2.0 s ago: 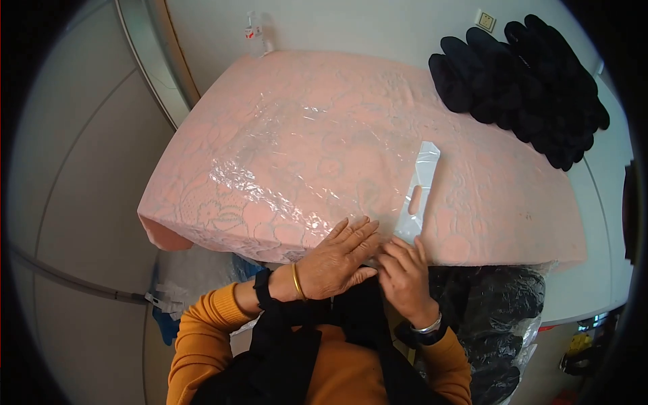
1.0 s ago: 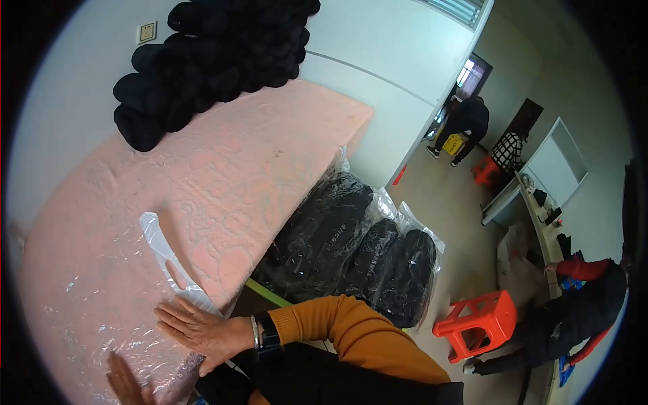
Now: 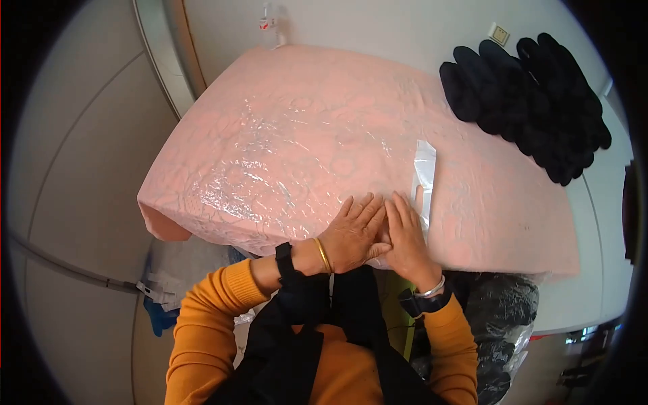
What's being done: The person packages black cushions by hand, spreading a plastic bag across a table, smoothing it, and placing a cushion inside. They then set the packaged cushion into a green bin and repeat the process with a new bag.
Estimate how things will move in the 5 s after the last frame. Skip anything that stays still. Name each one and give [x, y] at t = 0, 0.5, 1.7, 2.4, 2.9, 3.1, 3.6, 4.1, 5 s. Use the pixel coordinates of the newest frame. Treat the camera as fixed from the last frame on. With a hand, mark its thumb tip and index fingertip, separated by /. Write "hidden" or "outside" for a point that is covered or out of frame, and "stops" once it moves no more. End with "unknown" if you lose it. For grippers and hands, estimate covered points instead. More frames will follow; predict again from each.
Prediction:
clear plastic bag with white handle: [316, 177] [342, 182] [340, 186] [340, 186] [344, 184] [340, 188] [353, 164] [343, 171] [348, 192]
left hand: [375, 247]/[377, 203] [233, 188]/[238, 172] [265, 178]/[257, 149] [407, 154]/[391, 138] [358, 155]/[350, 130] [304, 136]/[287, 115] [326, 173]/[315, 140] [349, 256]/[352, 212] [347, 263]/[347, 209]
right hand: [383, 235]/[390, 204] [376, 241]/[390, 208] [388, 227]/[406, 189] [401, 163]/[402, 143] [396, 166]/[406, 145] unknown

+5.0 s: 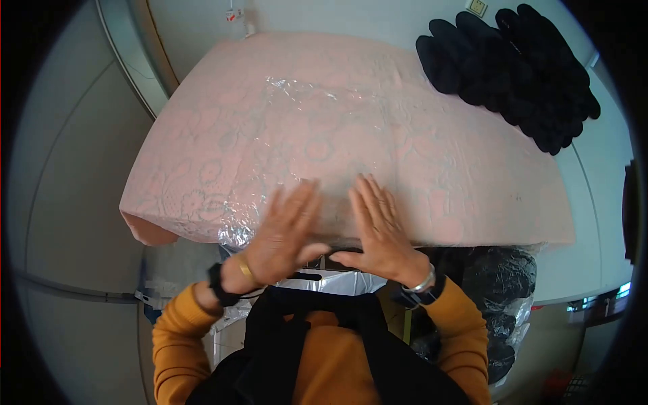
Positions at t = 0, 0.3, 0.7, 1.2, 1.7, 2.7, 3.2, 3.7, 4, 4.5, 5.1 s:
clear plastic bag with white handle: [319, 174] [321, 169] [325, 175] [326, 181] [328, 183] [329, 201] [325, 199] stops
left hand: [326, 250]/[319, 193] [306, 224]/[297, 177] [267, 216]/[248, 175] [340, 245]/[331, 191] [274, 202]/[257, 162] [278, 244]/[254, 195] [365, 253]/[364, 199] [271, 184]/[261, 149] [273, 184]/[262, 149] [273, 184]/[262, 148] [274, 184]/[263, 141]
right hand: [339, 251]/[362, 186] [352, 247]/[371, 182] [364, 264]/[385, 204] [338, 232]/[354, 183] [366, 222]/[386, 177] unknown

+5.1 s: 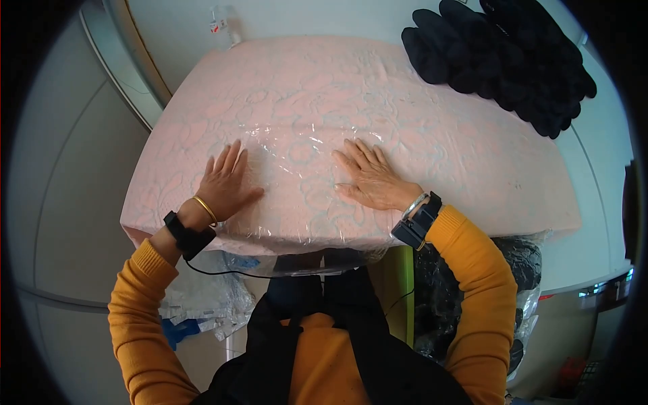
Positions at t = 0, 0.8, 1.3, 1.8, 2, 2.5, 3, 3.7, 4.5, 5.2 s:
clear plastic bag with white handle: [309, 202] [310, 199] [379, 162] [305, 171] [309, 166] [319, 159] [315, 160] [293, 160] [298, 155] [280, 169]
left hand: [259, 190]/[246, 149] [260, 153]/[247, 128] [218, 201]/[203, 167] [280, 242]/[271, 196] [244, 208]/[238, 174] [231, 188]/[234, 166] [289, 249]/[294, 210] [256, 211]/[260, 190] [271, 252]/[240, 195] [293, 240]/[274, 189]
right hand: [341, 187]/[341, 152] [341, 191]/[340, 153] [441, 153]/[460, 146] [386, 210]/[400, 178] [375, 229]/[386, 190] [357, 251]/[365, 227] [349, 254]/[344, 223] [374, 217]/[378, 200] unknown

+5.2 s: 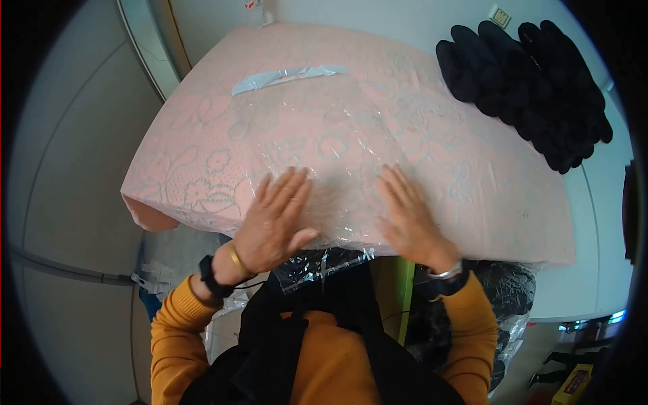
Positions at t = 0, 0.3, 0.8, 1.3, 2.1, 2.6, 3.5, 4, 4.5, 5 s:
clear plastic bag with white handle: [314, 162] [328, 161] [344, 161] [364, 168] [365, 177] [356, 172] [345, 170] [348, 174] [340, 181] [350, 172]
left hand: [318, 239]/[306, 182] [279, 203]/[275, 159] [307, 214]/[291, 190] [277, 189]/[272, 154] [302, 198]/[299, 159] [304, 197]/[298, 159] [303, 202]/[296, 162] [301, 186]/[314, 123] [333, 141]/[328, 110] [327, 132]/[329, 93]
right hand: [371, 227]/[380, 176] [377, 233]/[391, 183] [403, 215]/[410, 170] [355, 253]/[371, 204] [328, 218]/[343, 177] [433, 206]/[448, 182] [429, 163]/[443, 148] [374, 141]/[389, 110] [380, 140]/[393, 120] [449, 154]/[460, 145]

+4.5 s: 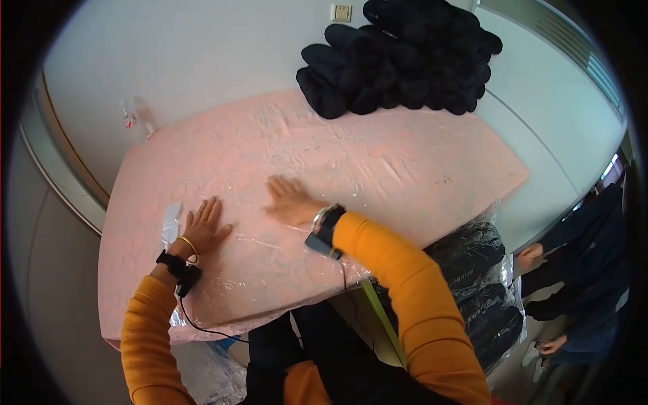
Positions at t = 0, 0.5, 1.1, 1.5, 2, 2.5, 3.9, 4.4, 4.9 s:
clear plastic bag with white handle: [253, 258] [256, 248] [256, 232] [243, 237] [255, 227] [253, 241] [250, 240] stops
left hand: [230, 229]/[217, 203] [220, 226]/[206, 192] [232, 279]/[244, 266] [240, 271]/[238, 240] [226, 308]/[213, 266] [254, 321]/[240, 275] [225, 340]/[208, 293] [227, 337]/[209, 291] [231, 333]/[208, 287]
right hand: [264, 209]/[271, 182] [335, 181]/[343, 164] [337, 224]/[337, 213] [309, 249]/[307, 222] [313, 289]/[311, 252] [293, 274]/[290, 236] [302, 159]/[304, 165] [324, 156]/[328, 158] [317, 219]/[319, 190]

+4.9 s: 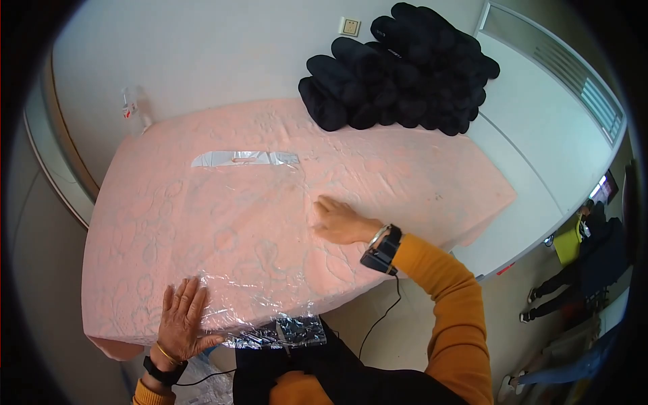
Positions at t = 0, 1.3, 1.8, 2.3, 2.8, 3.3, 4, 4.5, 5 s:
clear plastic bag with white handle: [245, 241] [263, 254] [269, 261] [271, 250] [257, 244] [243, 239] [235, 234] [235, 243] [239, 245]
left hand: [224, 338]/[201, 289] [229, 334]/[203, 286] [223, 326]/[205, 285] [229, 291]/[225, 267] [255, 303]/[259, 274] [243, 302]/[211, 265] [221, 282]/[203, 249] [256, 340]/[228, 290] [240, 333]/[214, 296]
right hand: [314, 228]/[317, 199] [329, 296]/[332, 264] [326, 284]/[325, 277] [323, 280]/[324, 276] [277, 281]/[283, 253] [287, 288]/[297, 249] [271, 274]/[277, 236] [299, 317]/[282, 279] [298, 310]/[285, 283]

